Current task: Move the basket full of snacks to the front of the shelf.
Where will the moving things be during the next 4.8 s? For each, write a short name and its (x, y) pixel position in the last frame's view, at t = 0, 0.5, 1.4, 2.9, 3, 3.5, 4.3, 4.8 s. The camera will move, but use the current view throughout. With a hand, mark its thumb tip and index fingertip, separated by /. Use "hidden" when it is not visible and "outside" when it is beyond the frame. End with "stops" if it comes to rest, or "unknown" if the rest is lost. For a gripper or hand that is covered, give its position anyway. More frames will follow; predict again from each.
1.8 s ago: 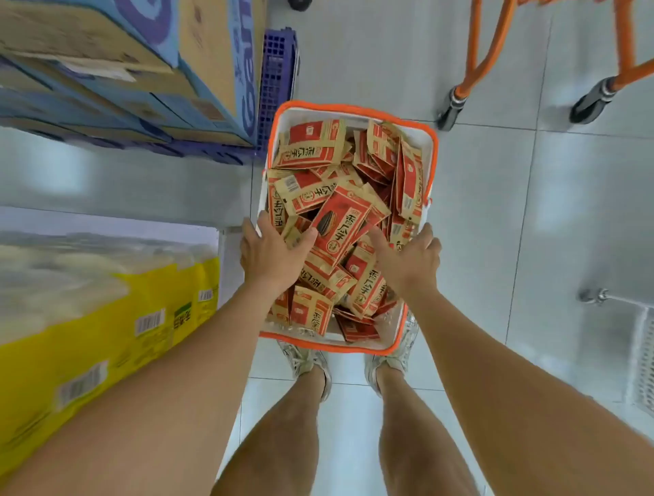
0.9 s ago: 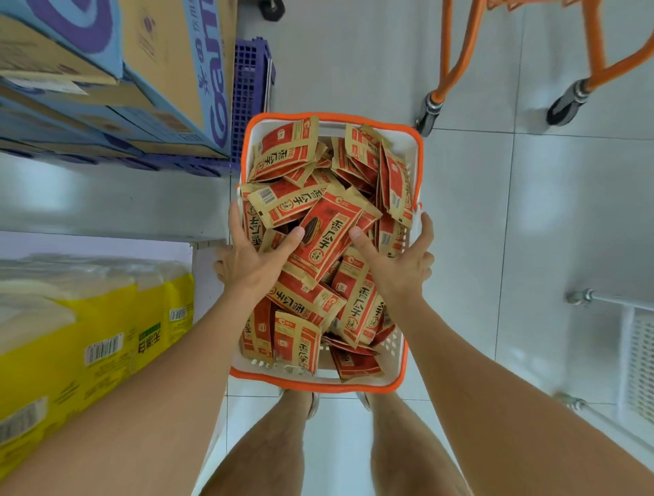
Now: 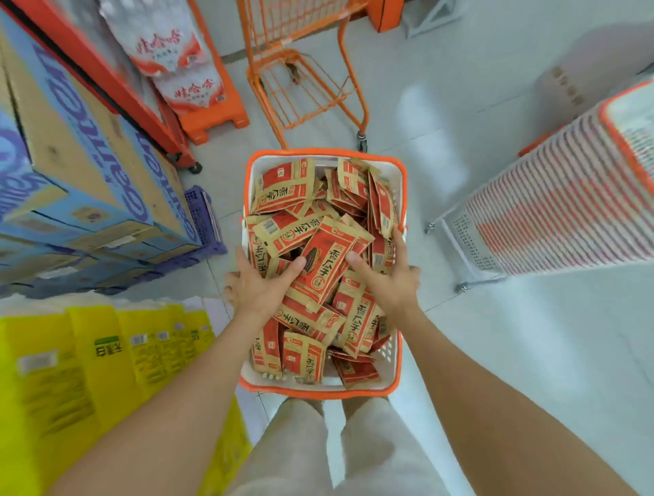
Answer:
white shopping basket with orange rim: (324, 272) (529, 434) outside outside outside outside outside outside
left hand: (305, 257)/(240, 247) (597, 446)/(476, 344) outside outside outside outside outside outside
right hand: (348, 253)/(396, 227) outside outside outside outside outside outside outside

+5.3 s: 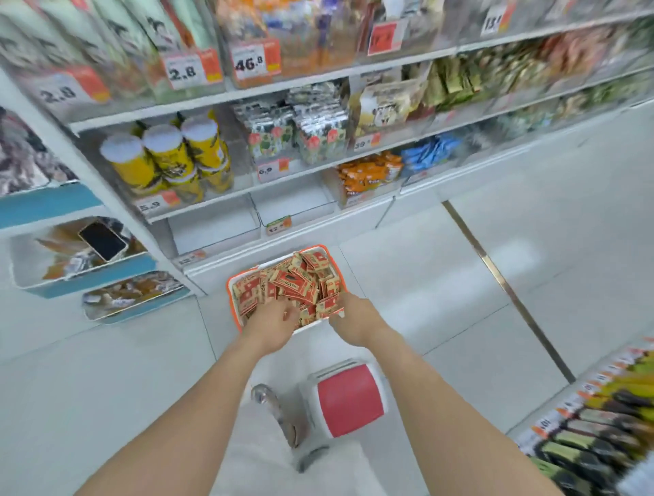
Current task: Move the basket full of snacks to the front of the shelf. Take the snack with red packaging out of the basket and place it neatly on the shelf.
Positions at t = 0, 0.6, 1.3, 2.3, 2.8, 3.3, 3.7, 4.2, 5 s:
red sunflower seed packet: hidden hidden hidden hidden (286, 286) (268, 274) (251, 268) (225, 255) (219, 248)
left hand: (293, 309)/(285, 328) (272, 276)/(270, 301) (291, 253)/(295, 260) (275, 288)/(275, 281) (266, 286)/(265, 263) (265, 270)/(263, 262) (243, 257)/(240, 254) (219, 239)/(211, 237) (186, 230)/(196, 234)
right hand: (332, 316)/(335, 308) (311, 283)/(321, 282) (320, 240)/(315, 239) (280, 291)/(277, 282) (272, 284)/(278, 270) (262, 255)/(266, 250) (251, 253)/(259, 253) (217, 248)/(227, 242) (213, 233)/(212, 233)

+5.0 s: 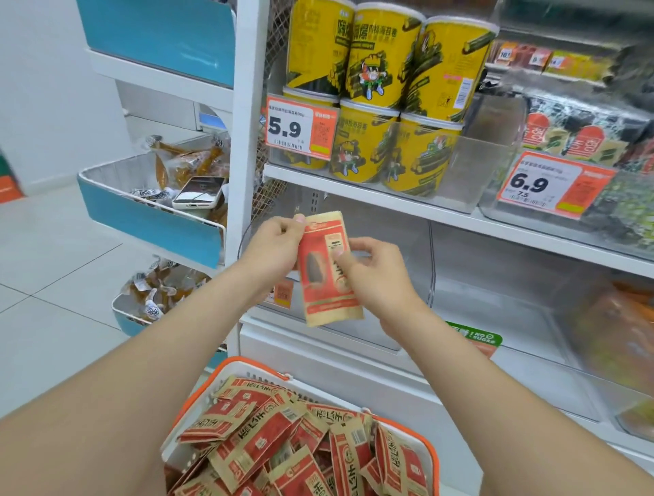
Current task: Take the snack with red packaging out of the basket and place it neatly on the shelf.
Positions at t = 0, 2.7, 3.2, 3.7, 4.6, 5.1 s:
red sunflower seed packet: (328, 268) (301, 214) (301, 214) (301, 214) (301, 214) hidden
red sunflower seed packet: hidden hidden (285, 331) (288, 246) (310, 226) (303, 220)
left hand: (301, 212)/(310, 239) (234, 386)/(250, 373) (278, 282)/(288, 278) (265, 225)/(268, 242) (297, 270)/(278, 286) (312, 285)/(287, 290)
right hand: (338, 249)/(336, 252) (324, 386)/(327, 391) (293, 329)/(305, 328) (306, 238)/(308, 247) (316, 231)/(326, 227) (303, 238)/(315, 229)

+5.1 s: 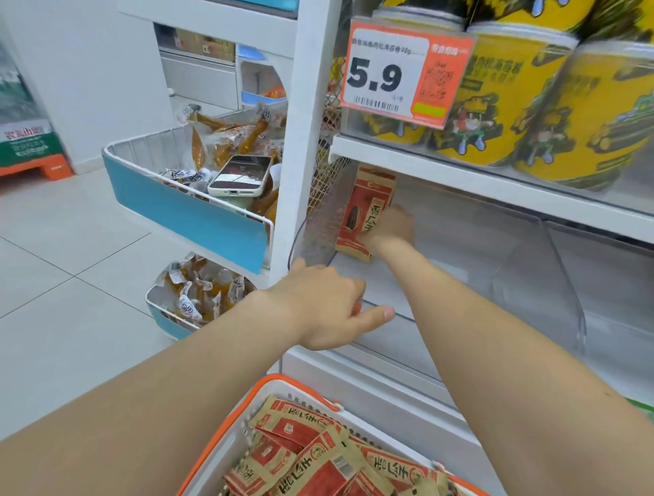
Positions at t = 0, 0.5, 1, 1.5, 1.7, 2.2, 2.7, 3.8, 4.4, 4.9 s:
red sunflower seed packet: outside outside outside outside outside outside (428, 254) (386, 229) (388, 239) (400, 241)
left hand: (389, 309)/(349, 308) (391, 308)/(348, 307) (348, 331)/(357, 286) (379, 396)/(374, 387) unknown
right hand: (363, 235)/(379, 224) (370, 228)/(385, 220) (387, 245)/(392, 246) unknown

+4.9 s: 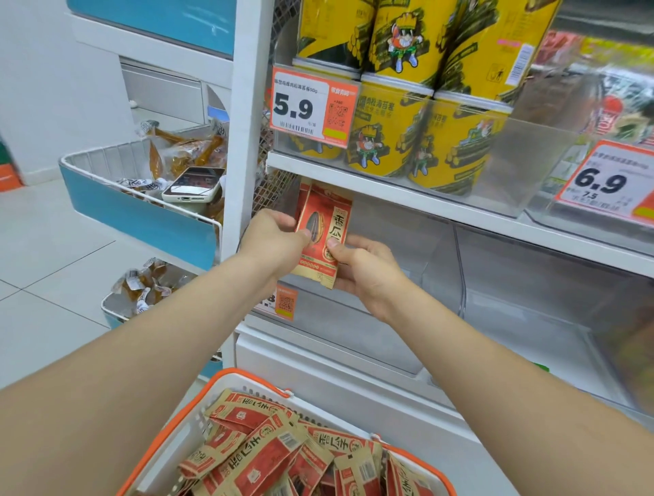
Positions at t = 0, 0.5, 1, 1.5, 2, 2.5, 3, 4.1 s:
red sunflower seed packet: (321, 235) (322, 228) (320, 219) (310, 219) (304, 226) stops
red sunflower seed packet: outside outside outside outside outside outside outside (307, 253)
left hand: (310, 225)/(298, 226) (307, 266)/(287, 274) (321, 288)/(281, 301) (323, 289)/(287, 305) (257, 258)/(279, 268) unknown
right hand: (328, 244)/(327, 241) (325, 243)/(334, 232) (320, 238)/(338, 227) (297, 233)/(318, 235) (301, 300)/(295, 309) unknown

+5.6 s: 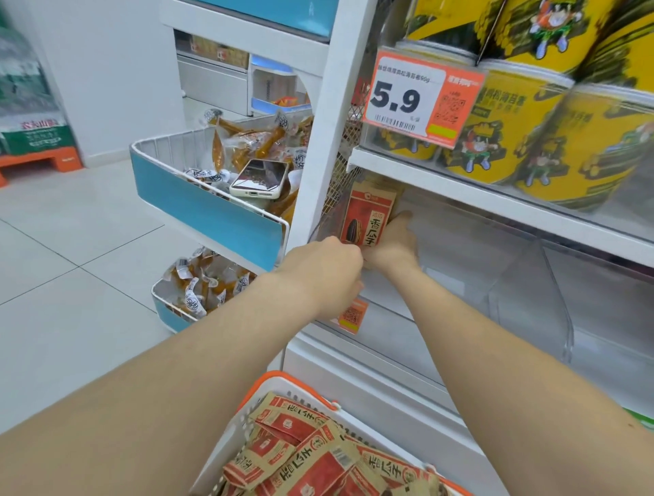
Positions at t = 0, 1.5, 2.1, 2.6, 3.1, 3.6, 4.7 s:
red sunflower seed packet: (366, 220) (412, 243) stops
red sunflower seed packet: (312, 470) outside (337, 394) (391, 292) (383, 269) (370, 260) (364, 237)
left hand: (355, 276)/(338, 282) (313, 390)/(330, 378) (305, 364)/(315, 354) (358, 232)/(350, 247) (379, 223)/(380, 239) (385, 230)/(379, 241) (318, 291)/(310, 288)
right hand: (359, 239)/(392, 224) outside/(296, 438) (357, 364)/(334, 373) (406, 258)/(424, 275) (409, 250)/(382, 275) (395, 264)/(380, 268) (373, 246)/(390, 239)

